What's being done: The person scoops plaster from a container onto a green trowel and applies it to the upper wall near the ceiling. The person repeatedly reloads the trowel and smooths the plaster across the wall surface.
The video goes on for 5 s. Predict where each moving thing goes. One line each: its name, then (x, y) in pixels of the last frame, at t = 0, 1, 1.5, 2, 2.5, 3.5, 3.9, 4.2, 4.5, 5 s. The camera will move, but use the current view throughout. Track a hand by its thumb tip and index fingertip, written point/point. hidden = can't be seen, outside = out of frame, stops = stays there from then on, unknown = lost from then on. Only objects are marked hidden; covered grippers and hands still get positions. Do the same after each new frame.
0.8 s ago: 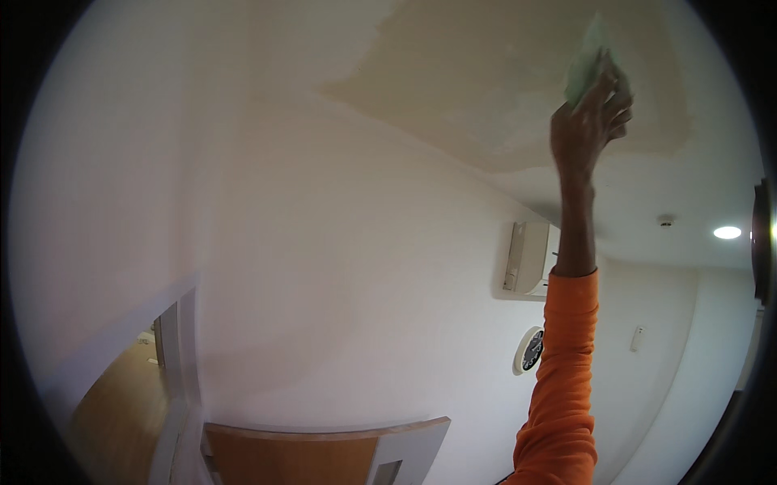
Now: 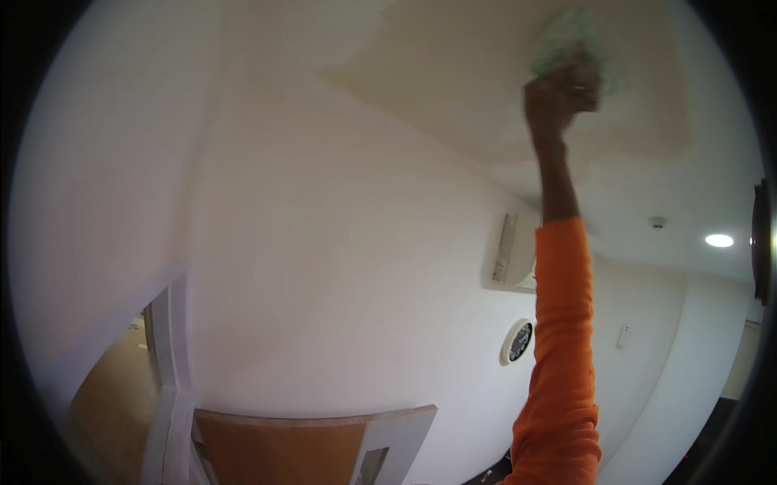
green plastic trowel: (577, 48) (424, 126) (405, 82) (438, 99) (443, 107) (527, 106) (543, 313) (500, 421) (509, 464) outside
left hand: outside outside outside outside outside outside outside outside/(342, 481) (488, 477)/(486, 469) outside
right hand: (539, 82)/(559, 55) (418, 153)/(424, 118) (369, 96)/(408, 90) (457, 93)/(455, 92) (422, 110)/(455, 109) (514, 114)/(522, 106) (547, 339)/(547, 330) (520, 438)/(514, 432) outside/(499, 484) unknown

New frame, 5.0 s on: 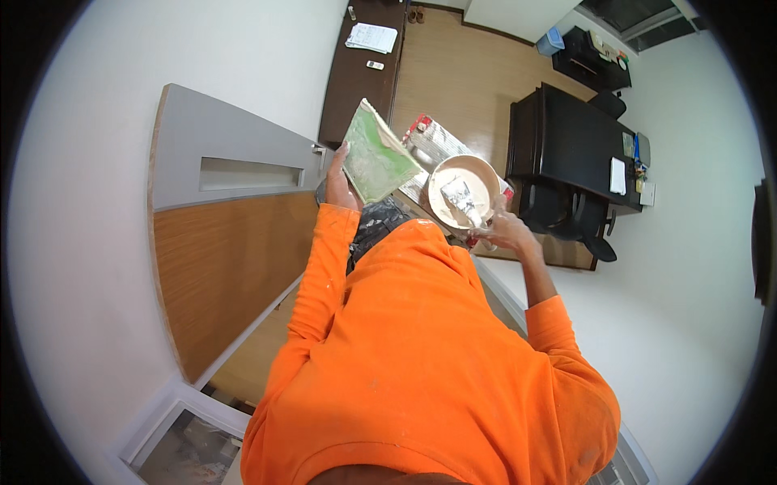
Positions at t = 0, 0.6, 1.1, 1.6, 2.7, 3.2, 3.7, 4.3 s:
green plastic trowel: (376, 155) (407, 201) (414, 199) (399, 199) (275, 148) (230, 184) (261, 191) (284, 163)
metal putty knife: (466, 204) (467, 208) (445, 209) (479, 200) (405, 154) (337, 149) (344, 117) (451, 149)
left hand: (343, 144)/(360, 138) (395, 181)/(417, 181) (400, 184)/(423, 182) (379, 174)/(397, 171) (238, 166)/(237, 172) (224, 207)/(212, 215) (230, 202)/(228, 205) (227, 167)/(231, 155)
right hand: (478, 229)/(498, 204) (477, 214)/(481, 211) (457, 223)/(462, 223) (510, 207)/(499, 205) (450, 183)/(424, 171) (395, 175)/(363, 163) (398, 159)/(362, 133) (482, 180)/(471, 155)

